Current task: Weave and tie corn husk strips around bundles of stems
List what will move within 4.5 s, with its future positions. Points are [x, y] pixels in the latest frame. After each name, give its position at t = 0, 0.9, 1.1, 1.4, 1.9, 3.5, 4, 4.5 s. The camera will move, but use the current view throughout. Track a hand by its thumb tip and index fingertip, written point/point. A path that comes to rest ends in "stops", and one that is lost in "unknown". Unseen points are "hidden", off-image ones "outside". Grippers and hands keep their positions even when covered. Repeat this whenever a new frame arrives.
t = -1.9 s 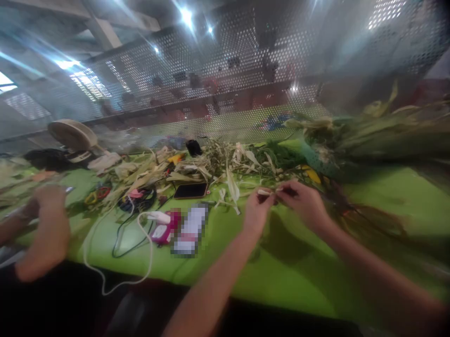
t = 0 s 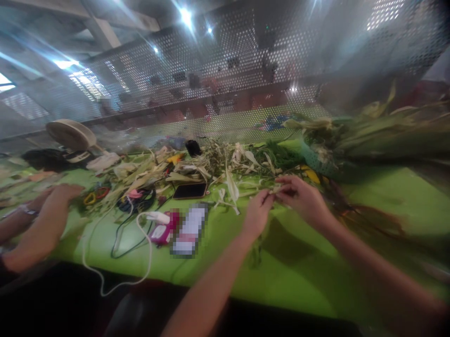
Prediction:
stem bundle wrapped with corn husk: [271, 196] [270, 194] [270, 194] [270, 195] [272, 195] hidden hidden [232, 191]
right hand: [279, 194]/[276, 183] [276, 195]/[276, 194] [279, 194]/[276, 194] [279, 196]/[276, 196] [277, 194]/[276, 192] unknown

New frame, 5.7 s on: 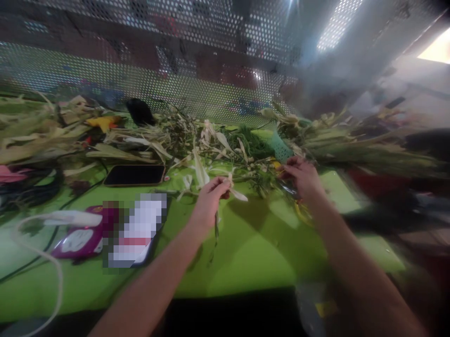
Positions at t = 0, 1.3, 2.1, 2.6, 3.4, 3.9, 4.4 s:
stem bundle wrapped with corn husk: [227, 188] [232, 190] [242, 201] [234, 193] [244, 200] [236, 194] [246, 207]
left hand: [230, 182]/[230, 187] [238, 186]/[238, 187] [246, 205]/[248, 206] [239, 189]/[235, 191] [248, 200]/[244, 198] [239, 194]/[236, 192] [250, 209]/[247, 206]
right hand: [282, 164]/[286, 164] [250, 194]/[249, 193] [249, 193]/[248, 193] [248, 195]/[244, 195] [247, 193]/[248, 195] [246, 197]/[244, 198] [248, 195]/[252, 198]

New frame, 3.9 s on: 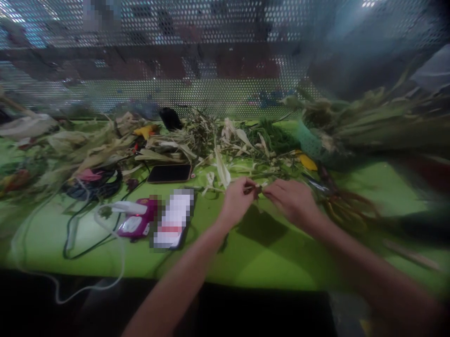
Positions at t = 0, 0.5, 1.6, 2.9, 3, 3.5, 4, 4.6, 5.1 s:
stem bundle wrapped with corn husk: [256, 190] [267, 203] [253, 193] [258, 192] [258, 191] [247, 186] stops
scissors with red and yellow handles: [338, 200] [338, 200] [338, 200] [338, 200] [338, 200] [331, 199] [345, 202] [305, 206] [302, 204]
left hand: [260, 190]/[257, 188] [272, 205]/[268, 202] [259, 191]/[259, 189] [262, 189]/[262, 190] [262, 188]/[261, 189] [253, 181]/[253, 180] stops
right hand: [267, 193]/[265, 194] [269, 191]/[273, 194] [267, 195]/[265, 197] [268, 194]/[266, 198] [269, 193]/[267, 197] [324, 195]/[318, 187] [344, 211]/[336, 194] [305, 215]/[304, 199] [304, 210]/[300, 203]

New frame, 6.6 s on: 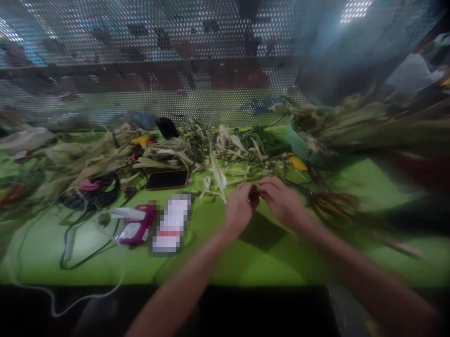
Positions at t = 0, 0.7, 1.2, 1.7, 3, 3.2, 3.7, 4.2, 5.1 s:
stem bundle wrapped with corn husk: [254, 194] [256, 199] [257, 198] [255, 201] [260, 204] [261, 204] [261, 208] [260, 208] [264, 215]
left hand: [254, 195]/[258, 193] [246, 182]/[252, 184] [253, 193]/[256, 189] [256, 190]/[255, 189] [257, 194]/[257, 193] [259, 195]/[259, 195] [259, 195]/[258, 194] [255, 198]/[258, 197] [259, 206]/[259, 204]
right hand: [262, 193]/[258, 194] [269, 194]/[266, 197] [268, 197]/[264, 198] [265, 199]/[257, 197] [268, 193]/[267, 195] [267, 194]/[266, 196] [267, 197]/[264, 198] [265, 199]/[264, 199] [265, 200]/[263, 202]

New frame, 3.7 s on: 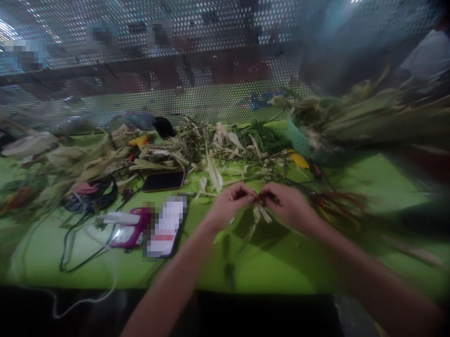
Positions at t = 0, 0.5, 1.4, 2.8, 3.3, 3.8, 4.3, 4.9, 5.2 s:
left hand: [255, 198]/[254, 196] [252, 200]/[255, 198] [256, 208]/[257, 205] [253, 203]/[253, 200] [252, 203]/[253, 200] [250, 200]/[257, 199] [253, 196]/[258, 198] [250, 197]/[256, 197] [247, 195]/[248, 198]
right hand: [265, 199]/[262, 199] [262, 201]/[261, 201] [262, 202]/[260, 204] [262, 203]/[260, 205] [261, 202]/[260, 202] [261, 201]/[260, 200] [260, 198]/[257, 196] [266, 198]/[264, 200] [270, 199]/[271, 202]

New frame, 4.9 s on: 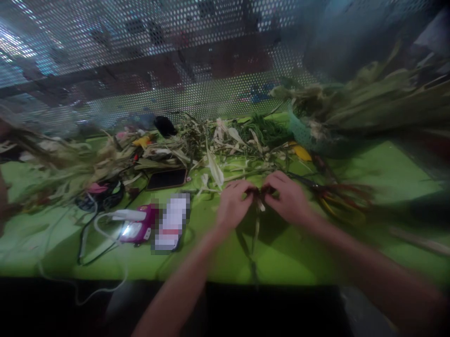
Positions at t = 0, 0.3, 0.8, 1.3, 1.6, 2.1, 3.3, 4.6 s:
stem bundle wrapped with corn husk: [259, 205] [258, 202] [253, 203] [255, 202] [255, 202] [264, 203] [265, 211] [263, 210]
left hand: [251, 192]/[256, 192] [248, 190]/[249, 192] [252, 194]/[252, 194] [255, 189]/[252, 189] [253, 188]/[250, 188] [257, 192]/[251, 189] [260, 200]/[258, 196] [256, 195]/[253, 192]

